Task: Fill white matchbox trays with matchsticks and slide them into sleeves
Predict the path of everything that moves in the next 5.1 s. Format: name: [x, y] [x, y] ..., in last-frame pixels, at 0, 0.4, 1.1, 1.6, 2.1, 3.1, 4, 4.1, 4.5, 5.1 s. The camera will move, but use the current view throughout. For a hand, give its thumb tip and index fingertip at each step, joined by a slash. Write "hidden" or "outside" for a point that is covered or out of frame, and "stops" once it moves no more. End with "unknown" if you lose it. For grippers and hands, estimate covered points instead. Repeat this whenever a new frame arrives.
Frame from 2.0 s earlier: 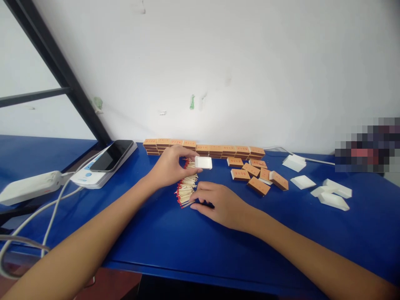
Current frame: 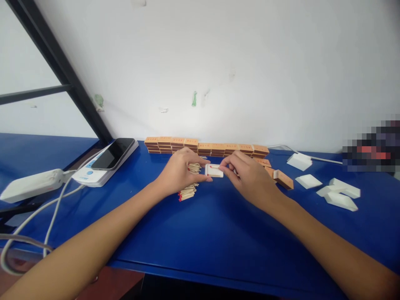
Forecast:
white matchbox tray: [214, 171] [211, 167] [209, 167] [213, 171] [212, 170] [212, 165] stops
red-tipped matchstick: hidden hidden [194, 203] [213, 172] hidden hidden hidden hidden hidden hidden
red-tipped matchstick: hidden hidden [189, 198] [189, 198] [189, 198] [189, 198] [189, 203] [189, 205] [196, 215] [201, 210]
left hand: [212, 182]/[211, 164] [209, 176]/[209, 162] [206, 175]/[207, 161] [213, 182]/[211, 164] [213, 182]/[211, 164] [213, 173]/[209, 160] [211, 169]/[207, 158] [211, 168]/[207, 159] [211, 170]/[207, 159] [210, 173]/[207, 160]
right hand: [222, 167]/[222, 170] [212, 177]/[211, 180] [201, 197]/[203, 202] [220, 169]/[219, 172] [219, 173]/[219, 177] [212, 181]/[211, 183] [196, 200]/[198, 204] [197, 200]/[199, 204] [201, 207]/[204, 210] [205, 202]/[210, 208]

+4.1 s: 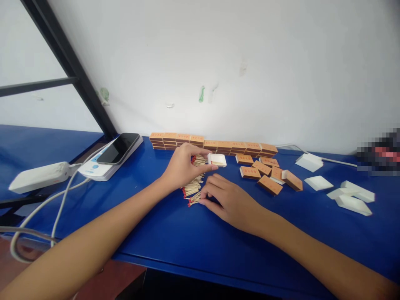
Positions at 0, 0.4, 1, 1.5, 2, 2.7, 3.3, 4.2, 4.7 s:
white matchbox tray: [217, 160] [217, 160] [216, 162] [223, 168] [219, 164] stops
red-tipped matchstick: [194, 202] [201, 212] [207, 208] [223, 167] hidden hidden hidden hidden hidden
red-tipped matchstick: hidden hidden hidden hidden [196, 204] [196, 213] [222, 165] hidden hidden
red-tipped matchstick: hidden hidden hidden hidden hidden hidden [201, 203] [200, 203] [219, 186]
left hand: [217, 166]/[214, 156] [217, 167]/[214, 156] [217, 170]/[214, 157] [223, 178]/[221, 161] [218, 172]/[216, 159] [218, 171]/[215, 158] [221, 177]/[219, 160] [220, 172]/[217, 158] [219, 173]/[216, 160]
right hand: [202, 198]/[205, 201] [207, 204]/[209, 208] [211, 200]/[216, 206] [229, 167]/[227, 168] [204, 204]/[204, 204] [201, 210]/[202, 210] [231, 165]/[231, 168] [208, 202]/[210, 206] [229, 185]/[233, 193]

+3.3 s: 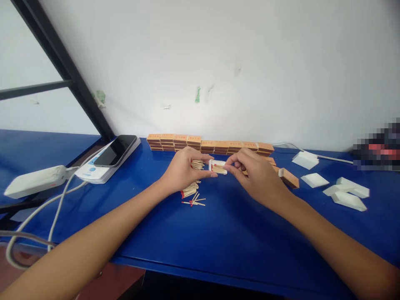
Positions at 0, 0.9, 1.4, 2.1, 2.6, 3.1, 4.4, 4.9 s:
white matchbox tray: [217, 167] [217, 164] [215, 165] [218, 173] [219, 177] [220, 177] [221, 174] [218, 169]
red-tipped matchstick: [198, 203] [198, 204] [216, 186] [223, 171] [225, 200] [225, 200] [223, 170] hidden
left hand: [218, 176]/[216, 160] [217, 172]/[213, 158] [216, 173]/[213, 160] [219, 182]/[218, 168] [220, 186]/[220, 171] [221, 186]/[221, 170] [221, 183]/[220, 167] [215, 175]/[215, 164]
right hand: [227, 165]/[228, 168] [206, 202]/[208, 206] [226, 184]/[230, 192] [232, 170]/[233, 177] [229, 175]/[232, 180] [228, 172]/[231, 177] [228, 171]/[230, 176] [201, 204]/[205, 201]

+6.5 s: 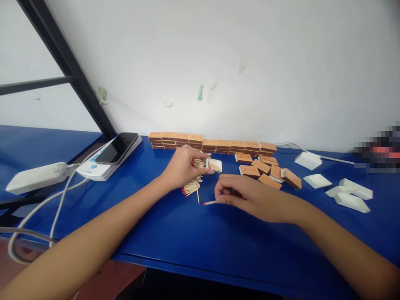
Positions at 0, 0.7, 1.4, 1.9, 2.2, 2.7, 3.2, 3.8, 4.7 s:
red-tipped matchstick: [210, 203] [219, 166] hidden hidden hidden hidden hidden hidden hidden
red-tipped matchstick: [198, 197] [198, 197] [196, 198] [212, 180] [222, 166] hidden hidden hidden hidden
red-tipped matchstick: hidden hidden hidden [197, 197] [197, 197] [197, 197] [195, 200] [193, 204] [195, 200]
right hand: [217, 194]/[222, 200] [224, 169]/[222, 172] [202, 195]/[202, 197] [219, 178]/[220, 181] [229, 164]/[227, 166] [210, 189]/[208, 187] [203, 197]/[205, 200] [199, 200]/[202, 203] [201, 194]/[203, 197]

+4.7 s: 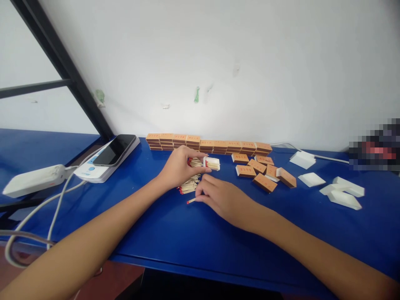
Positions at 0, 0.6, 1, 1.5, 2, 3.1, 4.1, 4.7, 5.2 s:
red-tipped matchstick: [192, 201] [217, 164] hidden hidden hidden hidden hidden hidden hidden
red-tipped matchstick: hidden hidden hidden hidden hidden hidden [190, 205] [217, 165] hidden
left hand: [209, 170]/[209, 157] [217, 174]/[213, 160] [217, 175]/[214, 163] [213, 168]/[210, 159] [212, 168]/[209, 158] [211, 167]/[209, 158] [212, 168]/[209, 158] [216, 175]/[214, 162] [218, 177]/[216, 164]
right hand: [198, 194]/[200, 197] [225, 163]/[225, 166] [224, 165]/[223, 168] [197, 194]/[192, 194] [197, 195]/[198, 198] [197, 193]/[193, 192] [197, 202]/[198, 205] [224, 163]/[224, 165] [223, 165]/[221, 167]

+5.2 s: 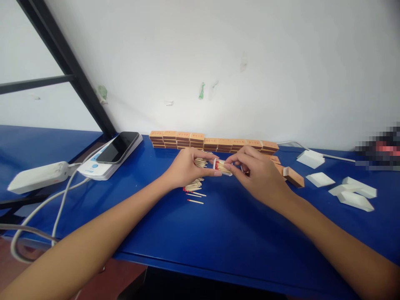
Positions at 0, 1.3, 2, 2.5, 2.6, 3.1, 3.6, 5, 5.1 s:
white matchbox tray: [223, 167] [218, 160] [217, 159] [221, 164] [220, 163] [218, 160] [218, 160] [217, 156] [217, 157]
red-tipped matchstick: [199, 194] [193, 197] [204, 191] [222, 162] hidden hidden hidden hidden hidden
left hand: [224, 175]/[221, 162] [217, 166]/[215, 156] [216, 166]/[214, 155] [223, 174]/[220, 161] [221, 172]/[218, 159] [217, 167]/[216, 156] [217, 167]/[215, 156] [217, 164]/[215, 155] [216, 163]/[214, 154]
right hand: [229, 163]/[226, 166] [203, 194]/[203, 198] [211, 189]/[213, 193] [230, 164]/[229, 164] [229, 166]/[227, 166] [201, 201]/[200, 194] [203, 197]/[202, 195] [214, 180]/[210, 181] [207, 189]/[201, 188]

